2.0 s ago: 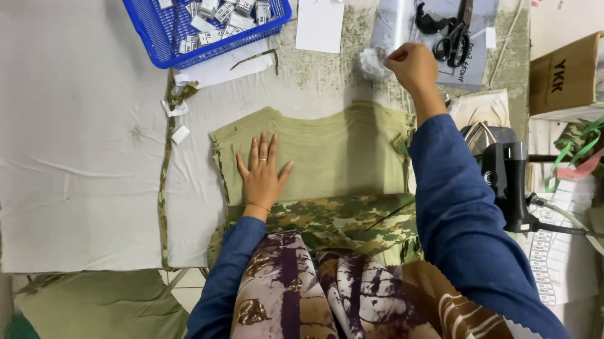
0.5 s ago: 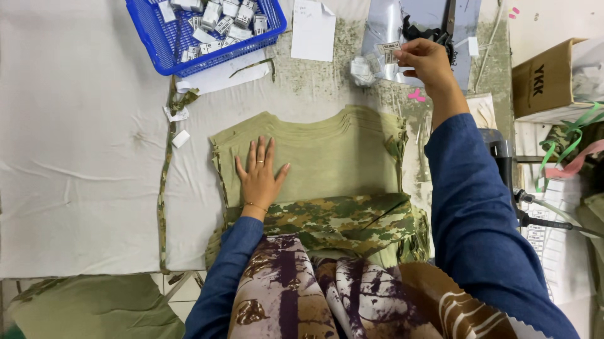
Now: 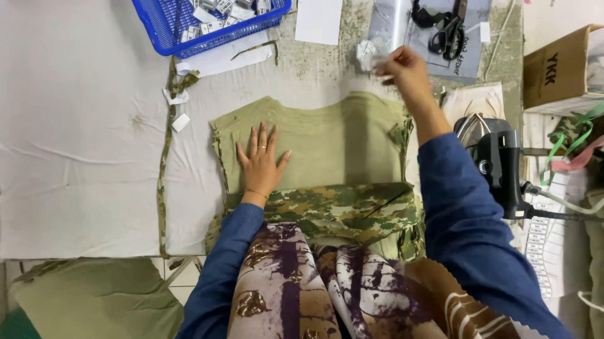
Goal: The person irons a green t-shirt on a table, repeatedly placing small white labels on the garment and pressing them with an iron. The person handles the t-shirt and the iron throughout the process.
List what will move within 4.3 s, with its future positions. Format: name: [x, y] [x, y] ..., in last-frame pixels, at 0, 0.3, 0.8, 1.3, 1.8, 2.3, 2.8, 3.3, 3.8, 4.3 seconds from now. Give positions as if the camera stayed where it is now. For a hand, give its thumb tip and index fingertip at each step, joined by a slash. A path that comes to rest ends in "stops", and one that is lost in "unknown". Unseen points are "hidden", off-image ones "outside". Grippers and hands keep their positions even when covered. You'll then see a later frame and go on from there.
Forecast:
black steam iron: [493, 169] [493, 169] [493, 169] [493, 169] [493, 169] [408, 151] [379, 154] [489, 181] stops
small white label: [380, 65] [316, 170] [316, 153] [315, 155] [315, 155] [315, 155] [315, 155] [315, 155] [315, 155] hidden
green t-shirt panel: hidden hidden hidden hidden hidden hidden hidden hidden [326, 213] [317, 158]
left hand: [291, 153]/[277, 128] [314, 160]/[314, 152] [306, 158]/[272, 130] [306, 160]/[269, 130] [285, 148]/[261, 125] [249, 143]/[235, 123] [238, 143]/[227, 125] [298, 175]/[292, 158] [296, 216]/[298, 206] [257, 126]/[251, 126]
right hand: [382, 69]/[386, 68] [316, 166]/[313, 158] [323, 154]/[336, 143] [324, 157]/[339, 145] [400, 139]/[421, 129] [393, 148]/[409, 128] [362, 139]/[381, 120] [430, 172]/[442, 156] [364, 214]/[363, 202] [377, 130]/[382, 128]

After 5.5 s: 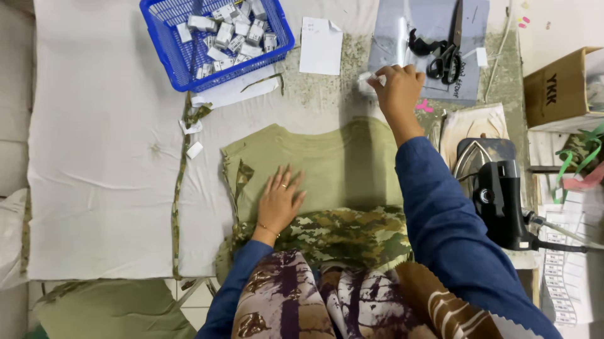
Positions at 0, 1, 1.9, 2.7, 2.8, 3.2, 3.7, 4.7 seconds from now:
black steam iron: [495, 200] [495, 200] [389, 176] [490, 189] [488, 189] [494, 191] stops
green t-shirt panel: hidden hidden hidden hidden hidden hidden [328, 243] [320, 176]
left hand: [305, 190]/[300, 168] [310, 181]/[276, 154] [250, 169]/[233, 154] [301, 208]/[286, 185] [300, 208]/[289, 188] [337, 245]/[329, 231] [288, 247]/[291, 242] [268, 163]/[241, 149]
right hand: [371, 86]/[377, 79] [329, 176]/[350, 171] [375, 175]/[385, 156] [481, 150]/[508, 151] [478, 156]/[517, 148] [341, 235]/[340, 231] [377, 242]/[369, 232] [386, 122]/[407, 103]

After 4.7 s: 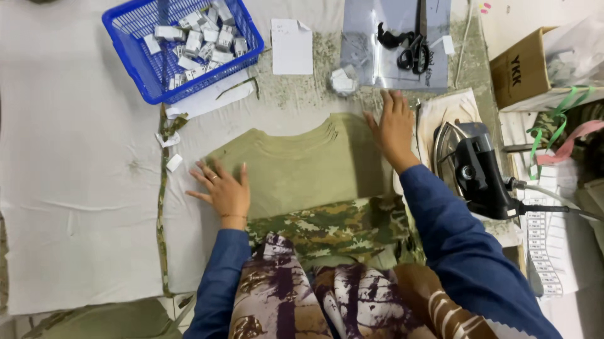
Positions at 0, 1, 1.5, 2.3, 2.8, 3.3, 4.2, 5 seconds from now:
black steam iron: [472, 173] [472, 173] [472, 173] [472, 173] [472, 173] [462, 165] [431, 162] [476, 174]
left hand: [249, 166]/[220, 154] [291, 165]/[291, 155] [295, 182]/[278, 164] [293, 180]/[249, 157] [297, 178]/[254, 156] [241, 173]/[221, 159] [231, 176]/[215, 165] [309, 237]/[309, 230]
right hand: [363, 114]/[381, 94] [301, 186]/[297, 166] [313, 178]/[317, 170] [314, 176]/[327, 164] [315, 178]/[329, 166] [460, 136]/[482, 145] [421, 132]/[443, 134] [326, 236]/[328, 229]

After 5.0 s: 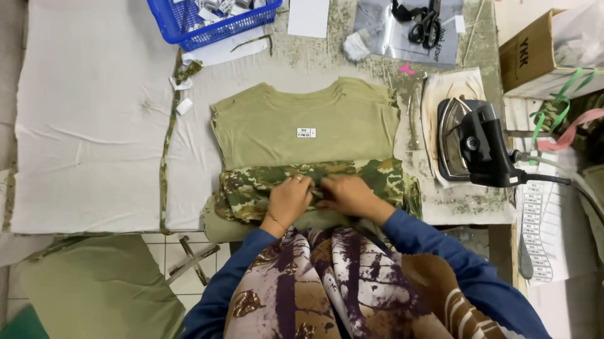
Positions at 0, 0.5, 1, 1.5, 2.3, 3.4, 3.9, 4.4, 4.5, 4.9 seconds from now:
black steam iron: [474, 144] [474, 144] [474, 144] [474, 144] [474, 144] [474, 144] [474, 144] [474, 144] [474, 144] [427, 116]
small white label: hidden hidden hidden hidden [362, 58] [309, 132] stops
green t-shirt panel: [316, 196] [311, 140] [309, 136] [307, 129] stops
left hand: [308, 193]/[308, 186] [256, 135]/[255, 126] [256, 105]/[247, 101] [267, 115]/[249, 95] [292, 121]/[284, 106] [297, 134]/[267, 111] [296, 136]/[265, 111] [280, 128]/[259, 110] [266, 122]/[249, 105] [245, 122]/[233, 104]
right hand: [325, 191]/[327, 186] [366, 119]/[371, 110] [357, 99]/[367, 91] [367, 61]/[375, 47] [355, 57]/[353, 54] [320, 133]/[334, 124] [317, 132]/[332, 124] [370, 119]/[386, 106] [425, 102]/[451, 93] [411, 101]/[428, 92]

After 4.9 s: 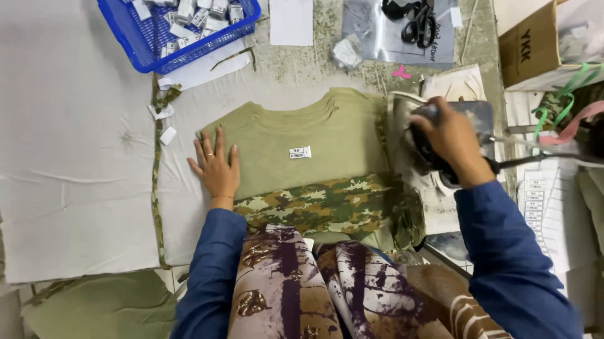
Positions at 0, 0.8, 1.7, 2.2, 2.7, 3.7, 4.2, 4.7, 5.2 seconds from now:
black steam iron: [425, 137] [464, 145] [475, 147] stops
small white label: hidden hidden hidden hidden hidden hidden [303, 143] [265, 155] [274, 156]
green t-shirt panel: hidden hidden [313, 203] [298, 152] stops
left hand: [234, 149]/[219, 131] [222, 148]/[210, 134] [299, 219]/[301, 209] [233, 138]/[229, 135] [261, 146]/[242, 126] [272, 149]/[262, 129] [302, 146]/[297, 138] [268, 164]/[266, 166] [280, 157]/[273, 155]
right hand: [407, 122]/[425, 110] [452, 105]/[473, 106] [330, 214]/[328, 207] [364, 119]/[365, 112] [353, 78]/[355, 71] [352, 52]/[358, 46] [310, 142]/[307, 134] [368, 122]/[371, 107] [335, 115]/[340, 101]

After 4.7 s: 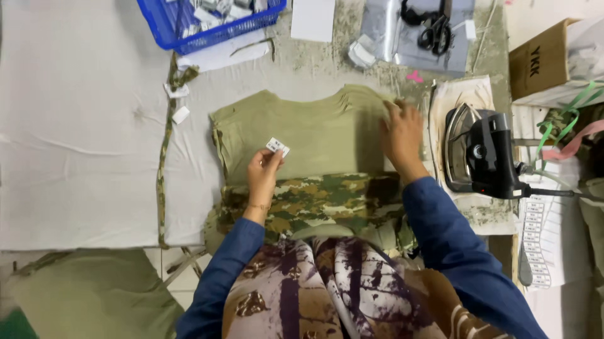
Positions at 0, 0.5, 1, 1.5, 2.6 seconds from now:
small white label: [277, 147] [288, 148] [305, 152] [315, 147] [313, 147]
left hand: [280, 155]/[278, 158] [294, 148]/[287, 146] [311, 157]/[305, 144] [300, 151]/[266, 124] [232, 143]/[208, 126]
right hand: [381, 124]/[385, 109] [350, 114]/[356, 100] [312, 154]/[313, 143] [322, 149]/[334, 139] [489, 121]/[507, 129]

